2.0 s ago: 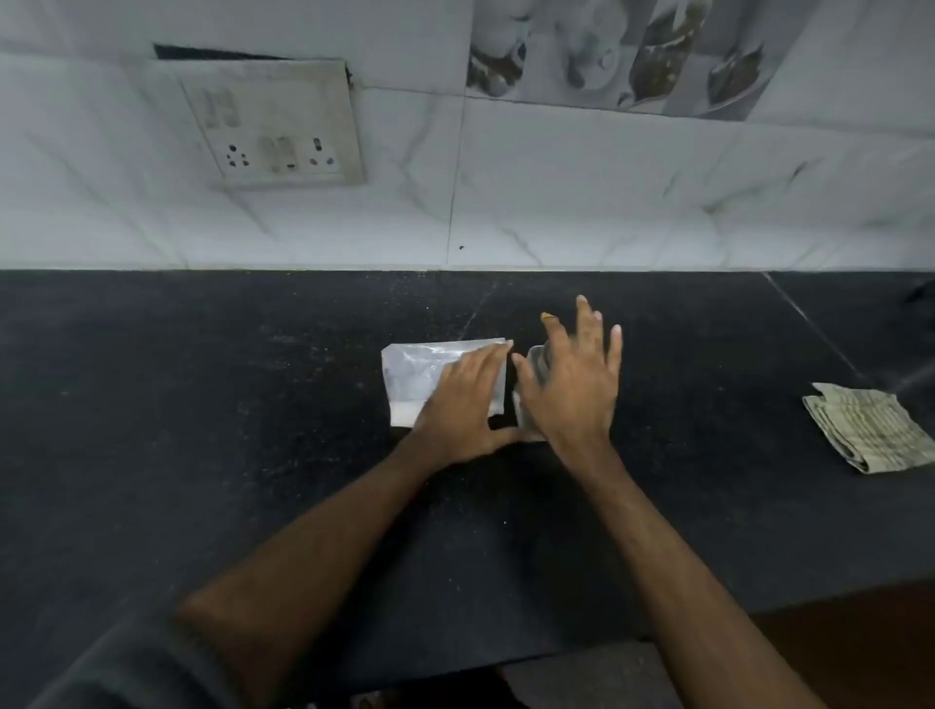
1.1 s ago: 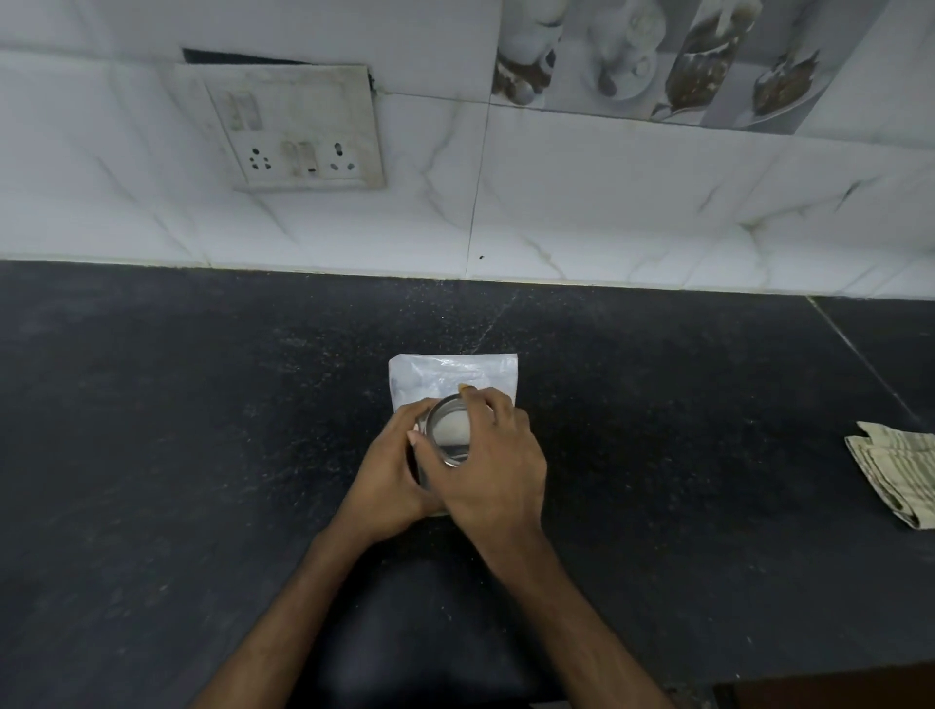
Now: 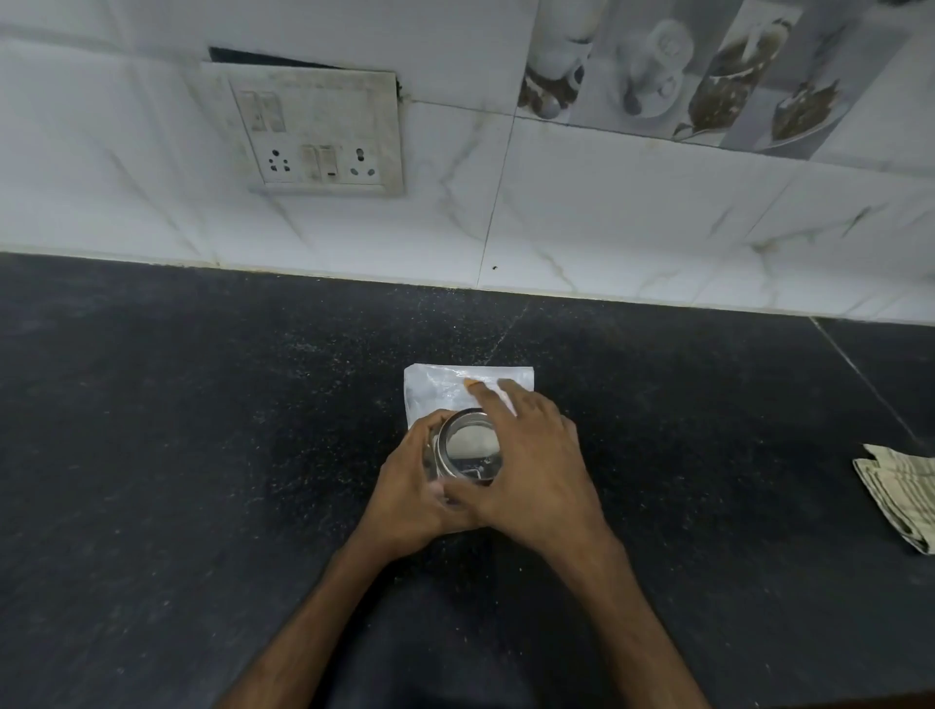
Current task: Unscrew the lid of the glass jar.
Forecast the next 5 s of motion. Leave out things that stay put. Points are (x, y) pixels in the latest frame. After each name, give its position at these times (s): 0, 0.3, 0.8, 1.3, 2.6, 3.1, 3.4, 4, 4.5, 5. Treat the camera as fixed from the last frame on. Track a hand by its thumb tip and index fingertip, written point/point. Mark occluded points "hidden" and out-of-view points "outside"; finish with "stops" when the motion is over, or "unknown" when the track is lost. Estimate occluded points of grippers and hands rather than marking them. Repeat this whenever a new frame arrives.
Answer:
right hand: (433, 478)/(472, 375) (431, 478)/(458, 382) (447, 505)/(443, 397) (453, 487)/(449, 397) (449, 490)/(458, 385) (461, 510)/(442, 398) (454, 505)/(445, 399) (451, 500)/(463, 375) (464, 510)/(448, 395) (456, 494)/(444, 385)

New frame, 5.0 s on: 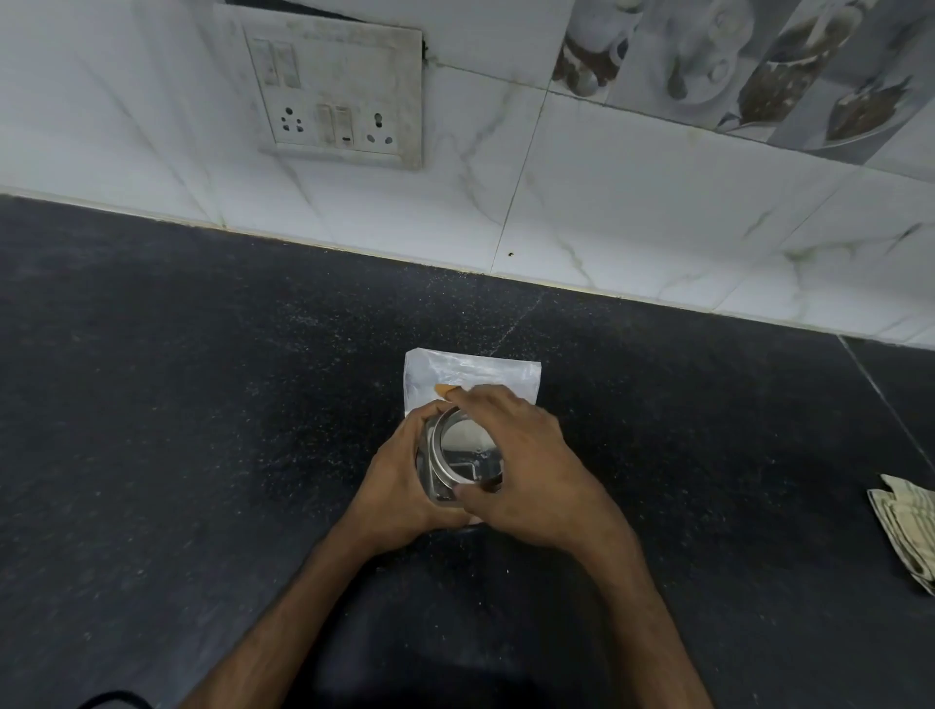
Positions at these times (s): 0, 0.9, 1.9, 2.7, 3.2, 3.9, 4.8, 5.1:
round metal jar lid: (470, 446) (470, 450) (470, 444) (471, 444) (471, 448) (470, 447) (469, 446) (573, 397)
right hand: (446, 492)/(444, 375) (446, 509)/(431, 395) (430, 487)/(449, 377) (439, 497)/(454, 370) (456, 495)/(440, 383) (437, 493)/(440, 375) (454, 492)/(421, 395) (538, 431)/(570, 369)

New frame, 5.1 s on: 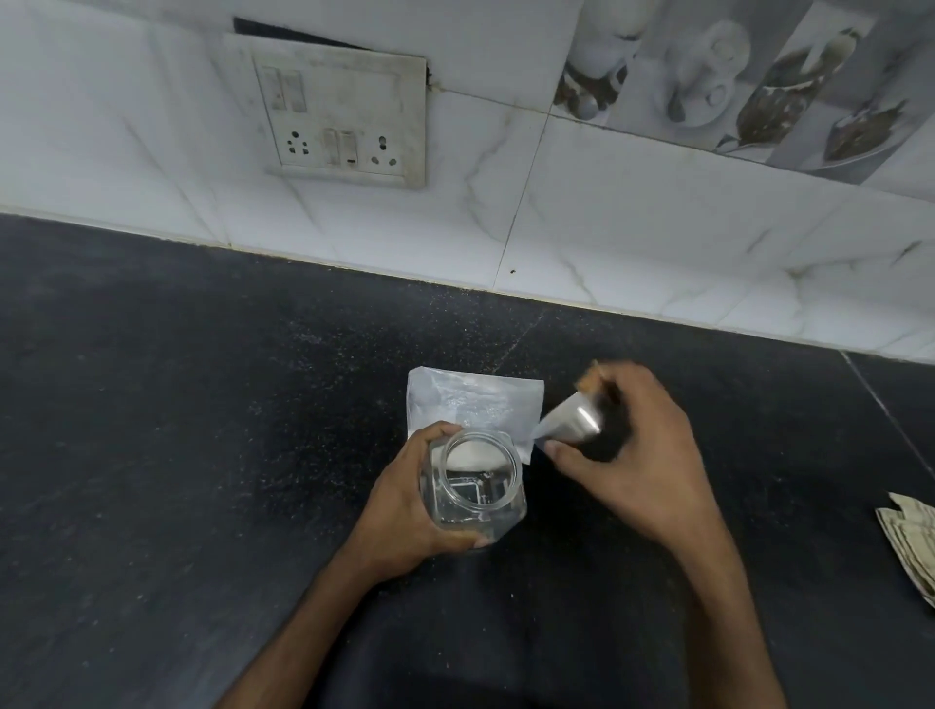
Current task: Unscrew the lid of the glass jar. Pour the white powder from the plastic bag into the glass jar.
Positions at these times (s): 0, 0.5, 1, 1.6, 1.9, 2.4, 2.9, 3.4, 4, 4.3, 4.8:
round metal jar lid: (577, 420) (571, 485) stops
clear plastic bag with blue zip: (473, 414) (473, 414) (475, 413) (475, 378) (484, 352) (459, 362) (429, 345) (485, 261) (576, 424) (560, 398) (604, 385)
left hand: (492, 541)/(465, 430) (492, 553)/(467, 428) (427, 379)/(413, 388) (417, 341)/(407, 316) (424, 303)/(438, 290) (444, 280)/(463, 246) (380, 234)/(380, 213) (355, 185)/(390, 143) (661, 326)/(645, 307) (682, 342)/(664, 324) (686, 289)/(676, 283)
right hand: (543, 455)/(575, 392) (547, 512)/(584, 513) (529, 381)/(541, 400) (533, 360)/(552, 335) (555, 363)/(584, 332) (443, 298)/(458, 275) (539, 330)/(541, 321) (565, 172)/(571, 154) (683, 292)/(704, 263) (658, 461)/(668, 388) (695, 425)/(709, 417)

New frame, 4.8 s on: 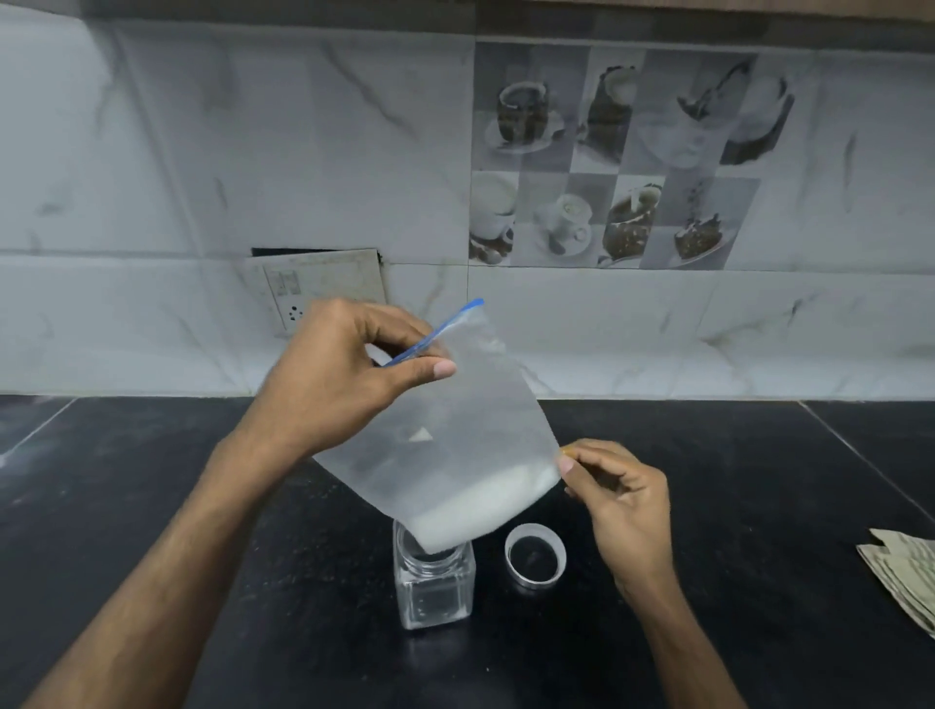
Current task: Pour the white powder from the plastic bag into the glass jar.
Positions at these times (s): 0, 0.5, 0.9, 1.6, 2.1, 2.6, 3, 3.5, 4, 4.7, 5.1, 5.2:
clear plastic bag with blue zip: (446, 431) (466, 420) (482, 418) (495, 417) (518, 440) (510, 469) (491, 476) (486, 472) (483, 472) (481, 472) stops
left hand: (456, 366)/(450, 364) (439, 369)/(437, 372) (448, 373)/(446, 376) (453, 377)/(452, 376) (477, 402)/(477, 398) (446, 494)/(439, 448) (431, 516)/(429, 443) (421, 516)/(411, 447) (418, 516)/(406, 452) (421, 521)/(406, 467) stops
right hand: (561, 462)/(559, 452) (585, 411)/(582, 401) (588, 405)/(626, 375) (581, 415)/(624, 383) (619, 407)/(614, 414) (586, 440)/(598, 431) (577, 437)/(580, 425) (580, 453)/(573, 422) (571, 450)/(571, 408) (572, 448)/(579, 401) (572, 439)/(579, 389) (570, 443)/(576, 392)

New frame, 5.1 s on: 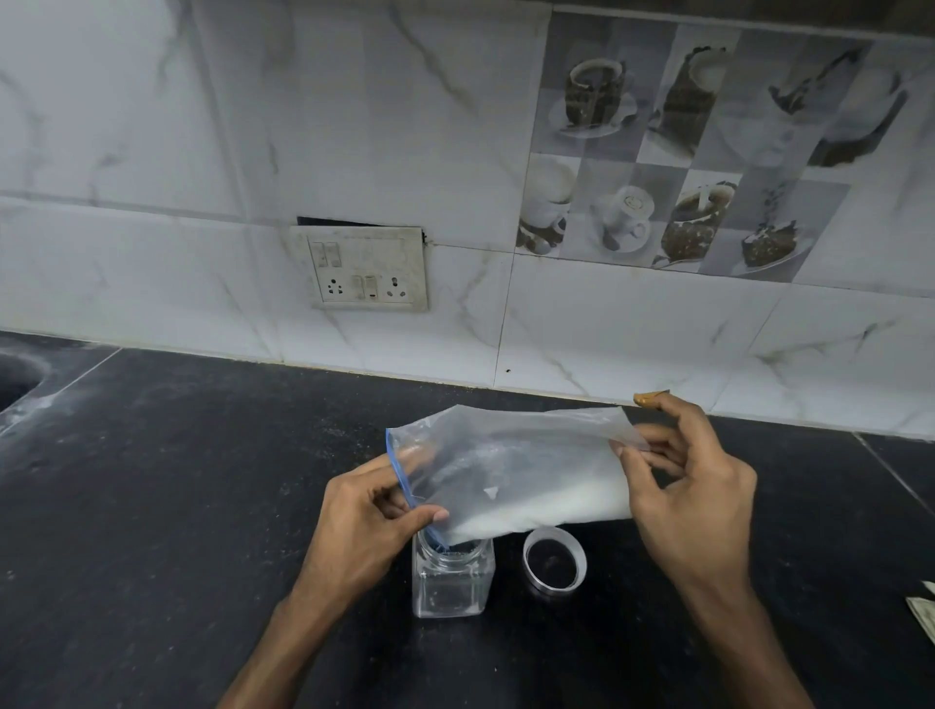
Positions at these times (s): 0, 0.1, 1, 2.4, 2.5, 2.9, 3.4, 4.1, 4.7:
left hand: (447, 514)/(436, 461) (448, 517)/(435, 464) (454, 514)/(440, 448) (450, 513)/(439, 468) (449, 512)/(438, 466) (446, 512)/(436, 467) (454, 517)/(455, 477) (452, 514)/(445, 454) (450, 516)/(441, 453)

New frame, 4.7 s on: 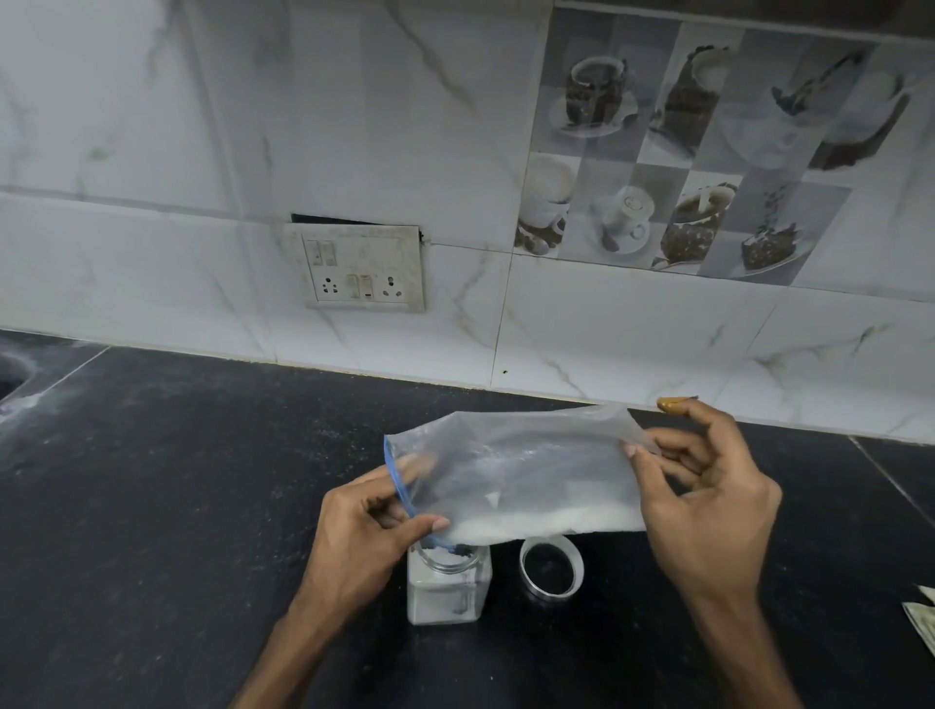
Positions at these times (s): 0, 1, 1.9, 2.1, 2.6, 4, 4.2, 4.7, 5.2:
clear plastic bag with blue zip: (519, 475) (510, 477) (516, 483) (514, 490) (516, 500) (521, 504) (519, 497) (516, 486) (516, 477)
left hand: (447, 523)/(438, 459) (448, 527)/(438, 476) (446, 532)/(439, 487) (440, 534)/(436, 485) (441, 537)/(433, 499) (448, 542)/(446, 474) (445, 539)/(441, 474) (438, 529)/(431, 463) (440, 527)/(434, 463)
right hand: (618, 452)/(648, 408) (614, 451)/(649, 396) (630, 446)/(625, 433) (609, 493)/(633, 436) (613, 493)/(655, 459) (592, 559)/(597, 519) (612, 527)/(612, 532) (621, 506)/(622, 498) (619, 505)/(624, 503)

